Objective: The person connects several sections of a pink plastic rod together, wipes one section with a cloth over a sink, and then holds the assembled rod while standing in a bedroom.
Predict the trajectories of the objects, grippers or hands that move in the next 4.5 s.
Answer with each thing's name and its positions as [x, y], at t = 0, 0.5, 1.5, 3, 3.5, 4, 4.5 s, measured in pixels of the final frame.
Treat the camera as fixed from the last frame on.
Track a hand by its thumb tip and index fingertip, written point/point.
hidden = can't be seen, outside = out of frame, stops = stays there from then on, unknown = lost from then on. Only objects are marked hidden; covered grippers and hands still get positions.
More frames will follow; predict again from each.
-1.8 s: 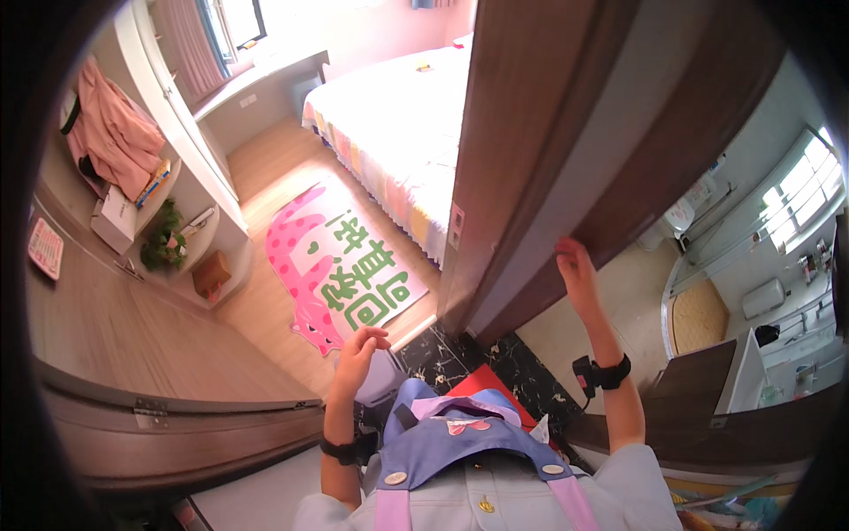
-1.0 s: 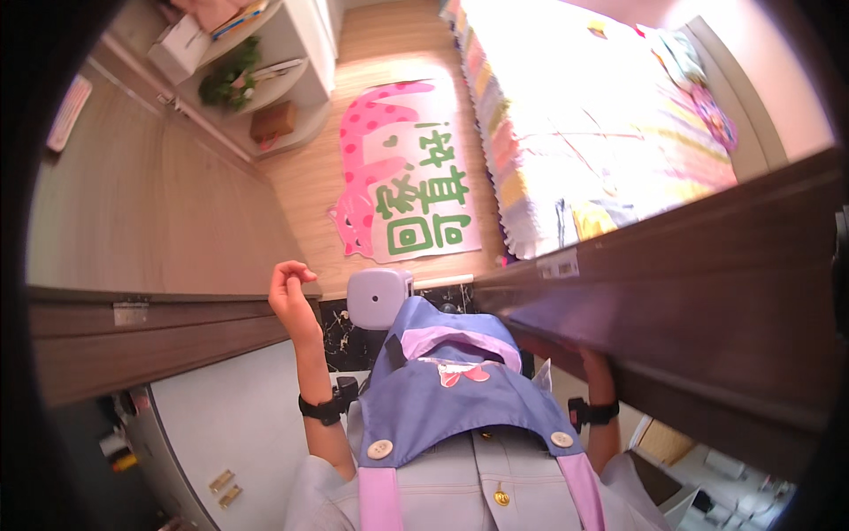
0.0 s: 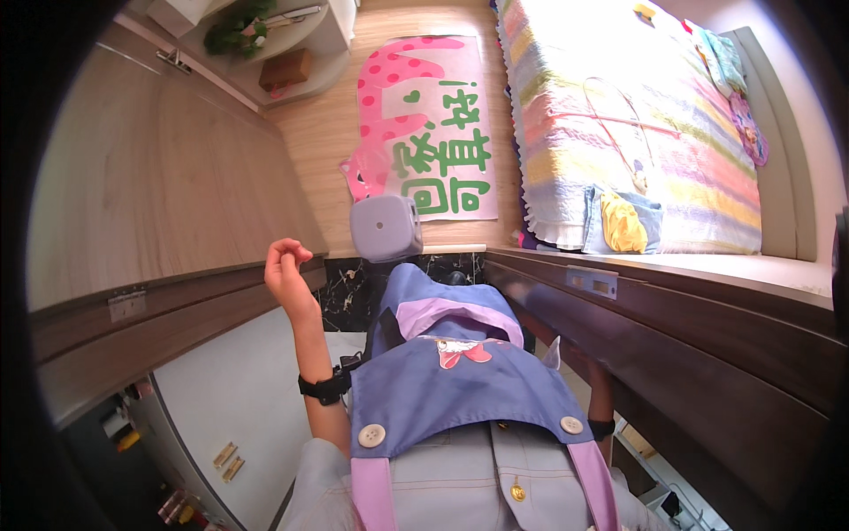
lavender plastic stool: [385, 227] [385, 227] [383, 226] [497, 145] [508, 67] [534, 15] outside
left hand: [288, 247]/[296, 242] [311, 291]/[313, 292] [355, 434]/[359, 436] [354, 302]/[357, 304] [434, 77]/[438, 71] [482, 26]/[482, 22] outside
right hand: [578, 343]/[577, 341] [462, 259]/[463, 258] [388, 248]/[386, 245] [477, 160]/[485, 142] [511, 77]/[520, 67] [556, 50]/[553, 48] [544, 127]/[537, 132]

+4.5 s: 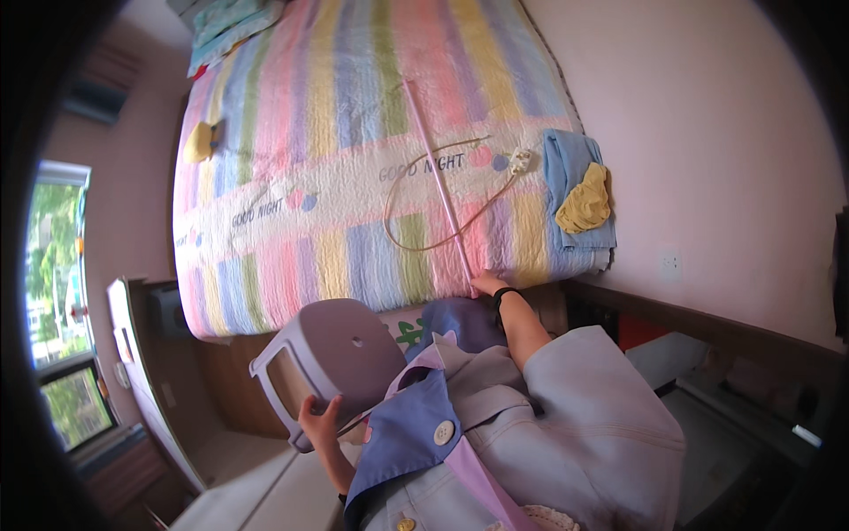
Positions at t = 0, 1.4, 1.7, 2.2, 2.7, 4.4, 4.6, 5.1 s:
lavender plastic stool: [329, 369] [160, 240] stops
pink telescopic rod: [442, 186] [414, 251] [488, 271] [457, 304] [464, 191] [366, 141] [364, 147] [373, 144]
left hand: [339, 395]/[318, 394] [433, 97]/[453, 96] [420, 69]/[442, 72] [392, 132]/[402, 140] [332, 52]/[379, 47] [223, 74]/[225, 92] stops
right hand: [470, 282]/[474, 285] [457, 464]/[469, 428] [534, 474]/[528, 459] [542, 457]/[541, 449] [552, 451]/[547, 431] [494, 282]/[504, 275] [493, 284]/[504, 270] [486, 273]/[497, 251]

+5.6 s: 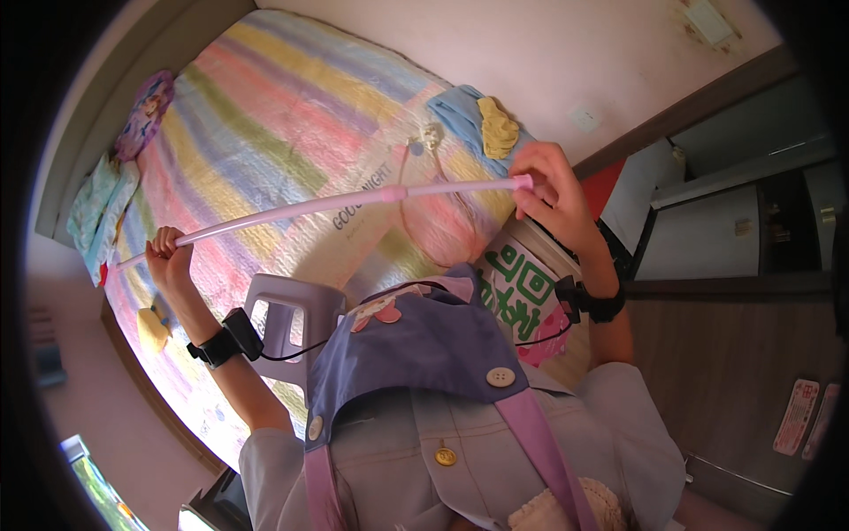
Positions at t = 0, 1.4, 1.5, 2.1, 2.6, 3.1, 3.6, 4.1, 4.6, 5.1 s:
pink telescopic rod: [325, 204] [316, 219] [318, 220] [310, 218] [309, 222] [305, 226] [300, 229] stops
left hand: [145, 234]/[157, 251] [161, 229]/[170, 247] [162, 228]/[170, 246] [159, 236]/[168, 254] [163, 239]/[171, 256] stops
right hand: [518, 174]/[514, 165] [507, 197]/[506, 190] [504, 203]/[503, 193] [494, 201]/[494, 187] [486, 205]/[489, 187] [478, 213]/[476, 192] [483, 214]/[483, 204] [477, 222]/[479, 214] [473, 224]/[475, 208] [467, 218]/[462, 205]

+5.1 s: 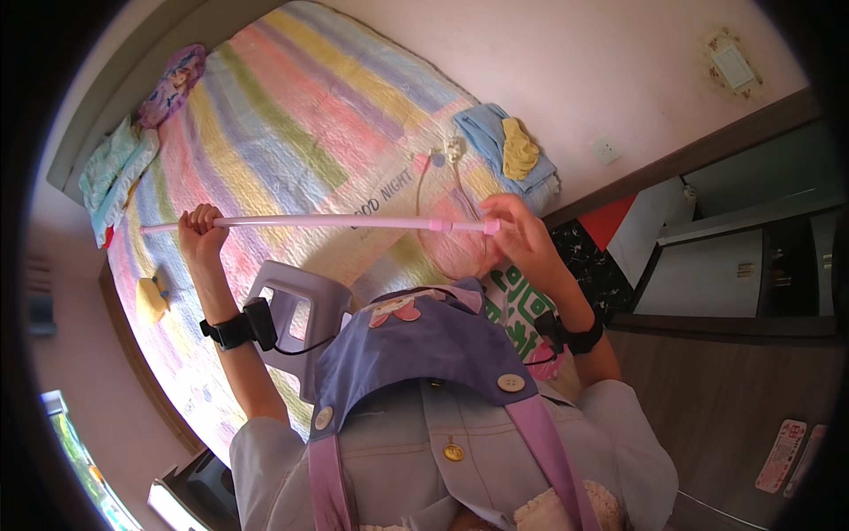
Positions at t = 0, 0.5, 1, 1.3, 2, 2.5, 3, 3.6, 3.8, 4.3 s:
pink telescopic rod: [324, 220] [322, 221] [321, 216] [319, 224] [323, 223] [321, 217] [317, 226] [302, 217] [285, 209] [372, 141]
left hand: [186, 204]/[191, 223] [191, 199]/[195, 220] [191, 199]/[196, 216] [194, 199]/[197, 218] [195, 200]/[200, 220] [190, 204]/[195, 223] [197, 200]/[203, 220] [189, 199]/[201, 217] [197, 189]/[209, 211] [347, 170]/[358, 204]
right hand: [491, 228]/[488, 215] [488, 221]/[485, 210] [489, 221]/[490, 210] [481, 232]/[483, 212] [479, 243]/[481, 222] [483, 233]/[488, 219] [475, 243]/[478, 224] [485, 226]/[482, 224] [498, 220]/[491, 228] [440, 242]/[433, 246]

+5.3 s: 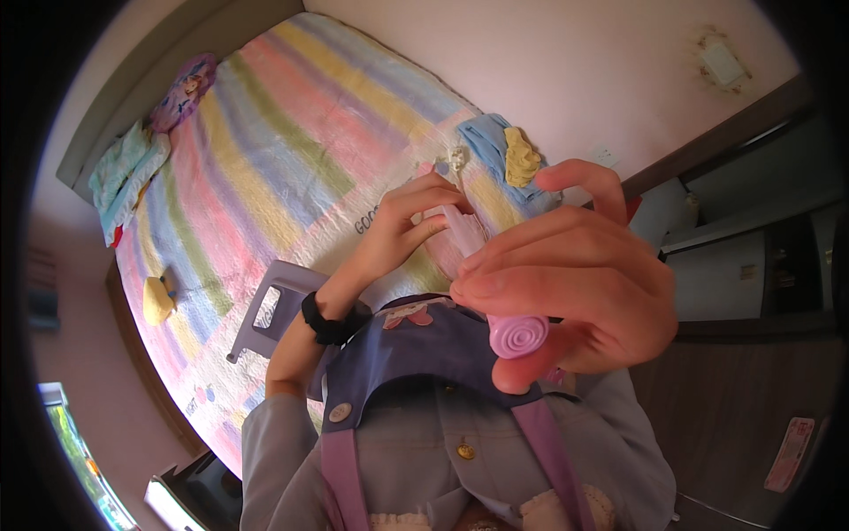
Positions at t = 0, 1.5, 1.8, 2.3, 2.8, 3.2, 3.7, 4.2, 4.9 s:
pink telescopic rod: [467, 239] [463, 173] [496, 182] [575, 168] [507, 159] [444, 194] [520, 207] [634, 306] [699, 251]
left hand: [458, 218]/[463, 203] [445, 195]/[443, 170] [420, 203]/[428, 177] [319, 138]/[428, 119] [380, 164]/[431, 154] [402, 192]/[428, 186] [380, 180]/[381, 226] [423, 263]/[435, 226] [633, 291]/[618, 298]
right hand: [493, 404]/[493, 284] [696, 145]/[652, 148] [760, 192]/[738, 203] [778, 286]/[769, 297] [753, 264]/[745, 278] [728, 245]/[723, 255] [753, 273]/[737, 285] [775, 344]/[761, 354] [690, 250]/[684, 262]

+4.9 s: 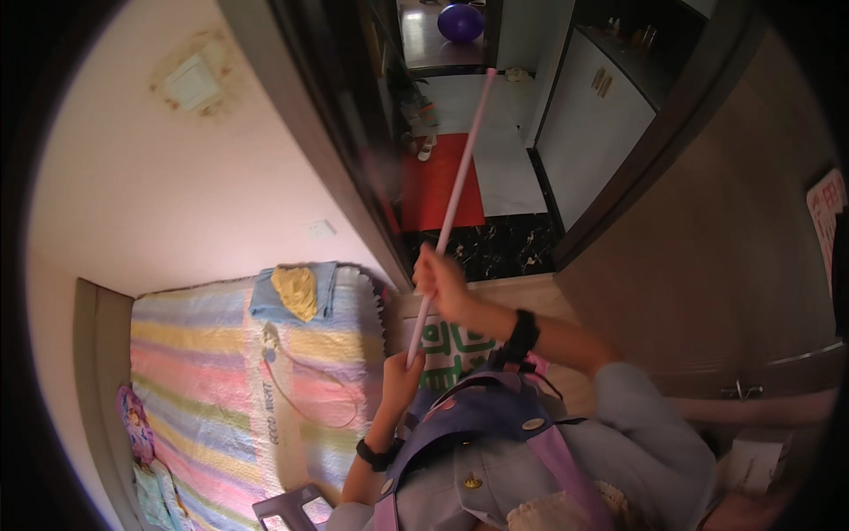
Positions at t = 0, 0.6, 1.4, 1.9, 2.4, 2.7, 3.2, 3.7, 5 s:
pink telescopic rod: [451, 212] [439, 83] [301, 61] [262, 87] [264, 80] [265, 78] [263, 70] [258, 72] [254, 68]
small white cloth: hidden hidden hidden [293, 42] [293, 42] [294, 46] [307, 31] [315, 59] [305, 56]
left hand: [419, 349]/[413, 368] [462, 181]/[461, 193] [352, 94]/[360, 100] [281, 105]/[283, 110] [253, 98]/[252, 103] [245, 90]/[242, 94] [235, 84]/[233, 88] [228, 81]/[226, 84] [220, 83]/[216, 85]
right hand: [425, 243]/[433, 263] [436, 108]/[446, 118] [326, 69]/[330, 79] [276, 72]/[276, 73] [279, 47]/[281, 42] [290, 51]/[291, 49] [306, 26]/[307, 27] [315, 51]/[315, 54] [302, 49]/[303, 54]

